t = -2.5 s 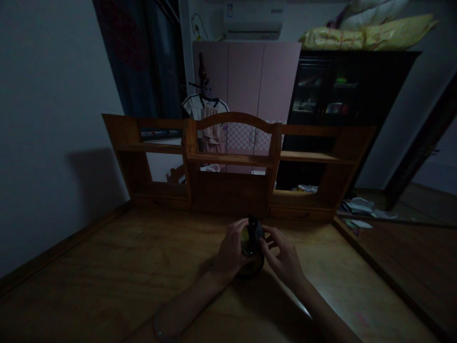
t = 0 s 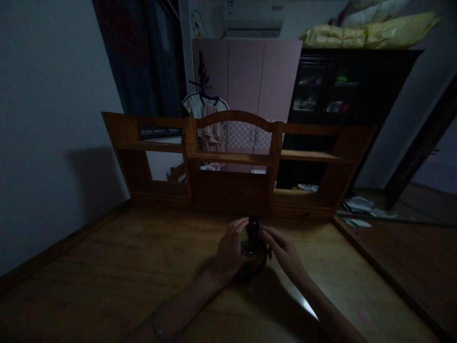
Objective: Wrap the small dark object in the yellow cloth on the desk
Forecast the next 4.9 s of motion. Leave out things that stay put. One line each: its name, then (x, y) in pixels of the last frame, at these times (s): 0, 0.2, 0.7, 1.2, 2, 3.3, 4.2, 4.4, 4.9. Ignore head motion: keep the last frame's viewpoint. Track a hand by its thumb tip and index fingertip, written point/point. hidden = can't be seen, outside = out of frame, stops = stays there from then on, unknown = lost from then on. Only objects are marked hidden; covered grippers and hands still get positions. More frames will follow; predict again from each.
small dark glass cup: (250, 241) (250, 242) (256, 252) (256, 251) (258, 252) (253, 249) (252, 246) (251, 245) (254, 251)
yellow and grey cloth: (255, 259) (255, 260) (254, 270) (256, 272) (254, 273) (251, 269) (253, 268) (253, 267) (252, 271)
left hand: (257, 249)/(250, 223) (260, 254)/(251, 224) (266, 269)/(258, 232) (264, 265)/(255, 233) (267, 267)/(258, 232) (262, 258)/(259, 230) (260, 255)/(256, 227) (259, 255)/(255, 227) (259, 259)/(260, 233)

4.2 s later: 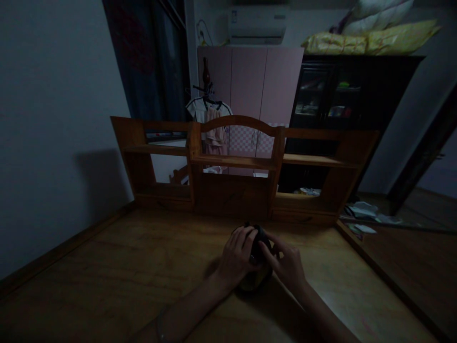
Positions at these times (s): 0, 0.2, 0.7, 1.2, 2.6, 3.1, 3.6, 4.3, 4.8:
left hand: (262, 260)/(259, 231) (261, 259)/(257, 230) (261, 263)/(262, 237) (264, 265)/(264, 237) (265, 269)/(267, 239) (265, 268)/(267, 240) (266, 268)/(267, 239) (262, 267)/(266, 239) (263, 266)/(266, 237)

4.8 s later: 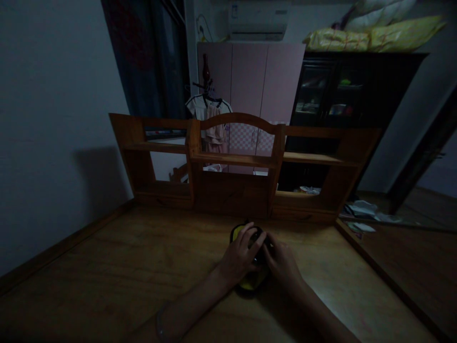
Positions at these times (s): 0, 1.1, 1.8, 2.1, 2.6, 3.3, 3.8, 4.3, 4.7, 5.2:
small dark glass cup: (256, 255) (256, 255) (255, 254) (255, 254) (254, 253) (255, 250) (256, 252) (255, 248) (254, 242) (251, 239)
left hand: (262, 263)/(266, 234) (261, 264)/(267, 233) (261, 263)/(267, 234) (260, 263)/(266, 234) (263, 263)/(267, 234) (261, 262)/(268, 233) (262, 264)/(270, 236) (258, 258)/(261, 226) (262, 254)/(252, 221) (262, 253)/(243, 216)

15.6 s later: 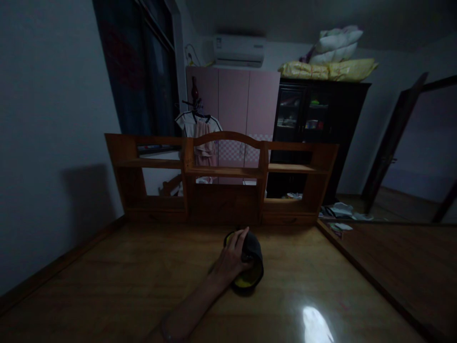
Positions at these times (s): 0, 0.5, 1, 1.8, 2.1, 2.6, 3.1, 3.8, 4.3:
small dark glass cup: (245, 254) (247, 254) (247, 255) (252, 254) (254, 256) stops
yellow and grey cloth: (249, 267) (251, 267) (251, 266) (249, 269) (252, 275) (253, 275) (252, 277) stops
left hand: (251, 261)/(249, 228) (251, 261)/(250, 228) (250, 262)/(249, 229) (250, 256)/(260, 238) (252, 260)/(260, 237) (256, 263)/(259, 235) (254, 270)/(259, 235) stops

